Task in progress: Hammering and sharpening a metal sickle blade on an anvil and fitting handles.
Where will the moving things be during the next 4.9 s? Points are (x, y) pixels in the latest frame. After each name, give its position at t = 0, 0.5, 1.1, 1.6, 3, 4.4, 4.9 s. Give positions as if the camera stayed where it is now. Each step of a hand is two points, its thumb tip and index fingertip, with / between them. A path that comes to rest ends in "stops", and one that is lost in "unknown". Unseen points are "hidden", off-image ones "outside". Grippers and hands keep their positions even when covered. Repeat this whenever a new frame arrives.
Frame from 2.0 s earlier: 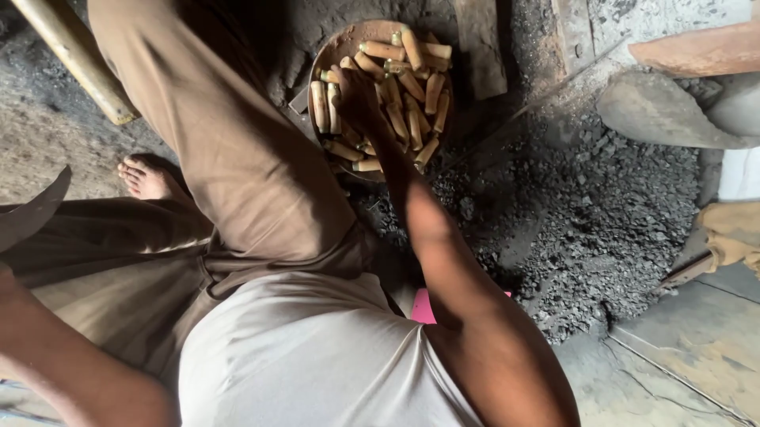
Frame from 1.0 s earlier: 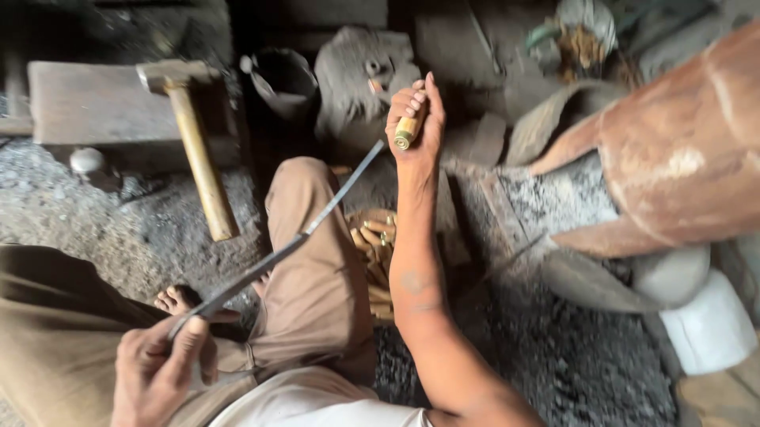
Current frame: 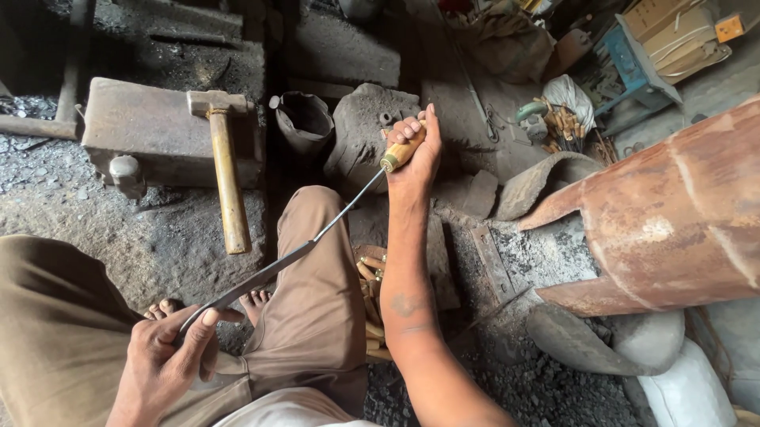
wooden-handled hammer: (223, 157) (223, 157) (223, 157) (223, 157) (156, 191) (239, 187) (297, 197)
curved metal sickle blade: (283, 262) (263, 263) (94, 283) hidden hidden (86, 290) (194, 308)
short wooden handle: (403, 148) (354, 150) (167, 180) hidden outside outside (143, 212)
left hand: (215, 314)/(233, 316) (230, 316)/(232, 324) (142, 308)/(155, 311) (146, 170)/(120, 140) (149, 165)/(145, 180) (124, 155)/(148, 157) (199, 184)/(192, 197)
right hand: (436, 108)/(424, 118) (384, 87)/(372, 120) (237, 93)/(243, 126) (152, 173)/(166, 177) (125, 177)/(145, 157) (227, 163)/(227, 168) (258, 209)/(266, 197)

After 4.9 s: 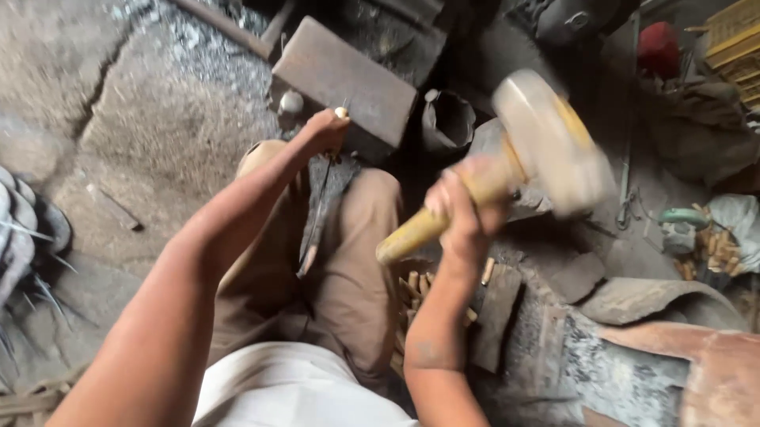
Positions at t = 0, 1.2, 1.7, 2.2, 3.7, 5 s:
wooden-handled hammer: (487, 190) (480, 250) (471, 260) (465, 267) (405, 171) (371, 128)
curved metal sickle blade: (316, 219) (315, 189) (315, 189) (315, 189) (315, 189) hidden
short wooden handle: (338, 122) (349, 177) (349, 177) (349, 177) (349, 177) (345, 101)
short flat metal bar: (114, 208) (82, 162) (161, 153) hidden (369, 58) (183, 48)
left hand: (360, 119)/(347, 125) (113, 186)/(98, 189) (126, 119)/(123, 119) (330, 74)/(328, 62) (367, 83)/(373, 72) (346, 113)/(335, 115)
right hand: (441, 178)/(452, 172) (466, 250)/(478, 255) unknown

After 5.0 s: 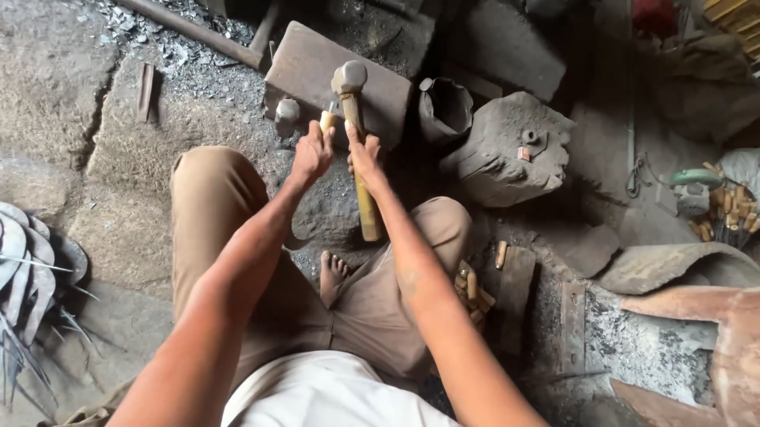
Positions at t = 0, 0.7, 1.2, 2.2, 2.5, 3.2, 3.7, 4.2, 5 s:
wooden-handled hammer: (357, 140) (399, 124) (380, 160) (394, 161) (405, 161) (388, 130) (380, 161) (392, 172) (454, 117)
curved metal sickle blade: hidden hidden (298, 225) hidden hidden (308, 222) (293, 228) (353, 118) (372, 132)
short wooden handle: (327, 126) (325, 118) (323, 117) (298, 110) (317, 121) (338, 119) (327, 122) (243, 141) (350, 234)
left hand: (329, 129)/(319, 132) (334, 122)/(319, 130) (339, 111)/(325, 123) (340, 117)/(330, 121) (335, 122)/(325, 128) (339, 121)/(339, 144) (331, 122)/(331, 141) (260, 113)/(253, 103) (353, 183)/(359, 200)
right hand: (345, 130)/(352, 153) (391, 129)/(377, 146) (372, 138)/(376, 163) (368, 164)/(377, 167) (390, 142)/(398, 142) (365, 122)/(371, 124) (365, 147)/(372, 149) (388, 148)/(382, 152) (433, 116)/(436, 127)

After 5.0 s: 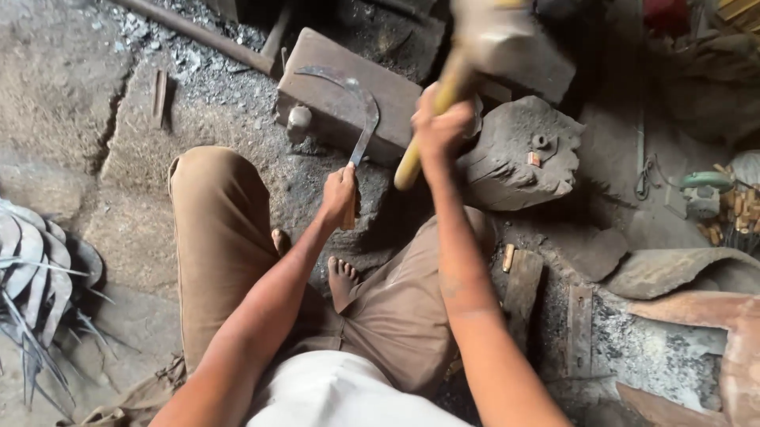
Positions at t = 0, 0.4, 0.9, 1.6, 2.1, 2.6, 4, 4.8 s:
wooden-handled hammer: (449, 89) (442, 79) (383, 85) (387, 111) (377, 138) (393, 130) (405, 118) (386, 130)
curved metal sickle blade: (369, 104) (379, 108) (360, 89) (354, 93) (281, 19) outside hidden hidden
short wooden handle: (348, 204) (352, 207) (348, 206) (340, 192) (317, 170) (133, 249) hidden hidden
left hand: (352, 163)/(358, 180) (355, 164)/(357, 185) (356, 166)/(357, 189) (338, 152)/(345, 176) (321, 129)/(318, 141) (107, 207)/(94, 213) (120, 239)/(133, 243) (158, 252)/(168, 261)
right hand: (428, 88)/(432, 100) (408, 87)/(420, 92) (369, 96)/(380, 96) (369, 122)/(380, 115) (358, 134)/(365, 138) (368, 132)/(379, 128) (386, 119)/(396, 120) (383, 105)/(373, 111)

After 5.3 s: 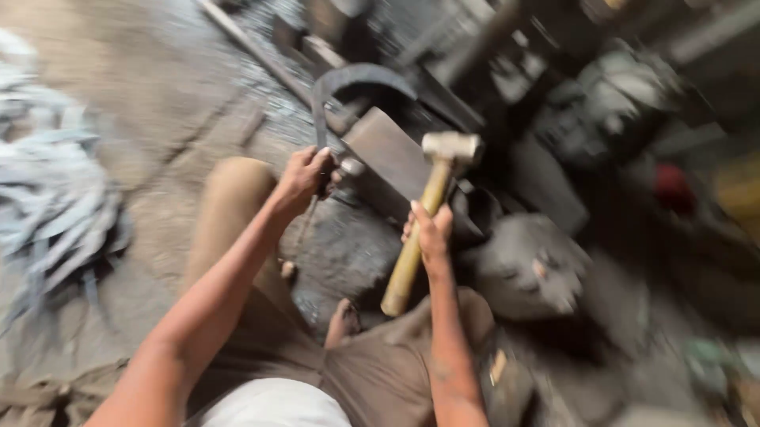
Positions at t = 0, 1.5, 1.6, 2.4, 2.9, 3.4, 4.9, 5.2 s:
wooden-handled hammer: (427, 211) (401, 184) (405, 175) (400, 178) (413, 188) (389, 169) (422, 191) (410, 182)
curved metal sickle blade: (327, 85) (388, 158) (388, 158) (385, 142) (402, 167) hidden (344, 150) (343, 154)
left hand: (326, 153)/(331, 168) (360, 200)/(358, 214) (360, 203)/(359, 219) (368, 215)/(364, 232) (368, 212)/(362, 230) (367, 213)/(359, 232) (340, 166)/(346, 175) (341, 174)/(347, 184)
right hand: (416, 202)/(422, 206) (401, 184)/(409, 190) (390, 186)/(402, 186) (399, 185)/(410, 183) (400, 189)/(406, 191) (390, 172)/(399, 173) (434, 184)/(441, 190) (403, 173)/(399, 176)

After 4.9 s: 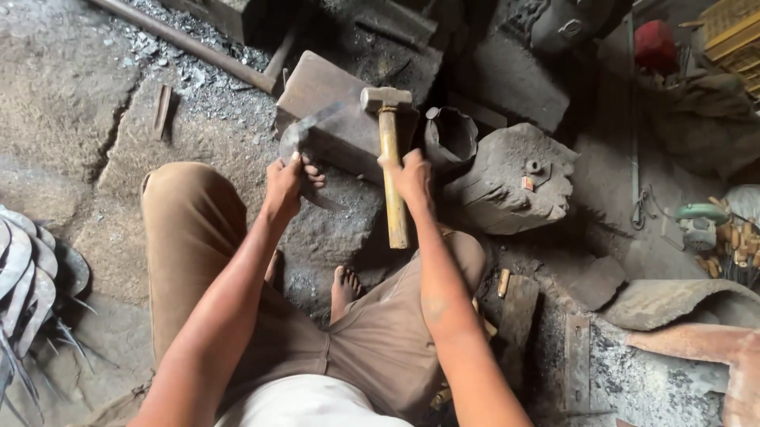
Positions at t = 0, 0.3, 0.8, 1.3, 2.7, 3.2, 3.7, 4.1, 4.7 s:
wooden-handled hammer: (391, 154) (375, 147) (401, 120) (398, 159) (396, 191) stops
curved metal sickle blade: (294, 133) (296, 136) (298, 143) (321, 141) hidden hidden (345, 240) (434, 239) (434, 264)
short wooden handle: hidden hidden hidden hidden hidden hidden (474, 294) (559, 261) (561, 224)
left hand: (297, 151)/(306, 159) (301, 158)/(311, 167) (303, 162)/(313, 171) (305, 166)/(312, 146) unknown
right hand: (401, 141)/(410, 145) (365, 139)/(362, 142) (377, 140)/(385, 143) (382, 169)/(393, 169) (474, 298)/(472, 298) (449, 305)/(454, 304) (477, 291)/(470, 295) (570, 246)/(570, 231) (610, 208)/(594, 212)

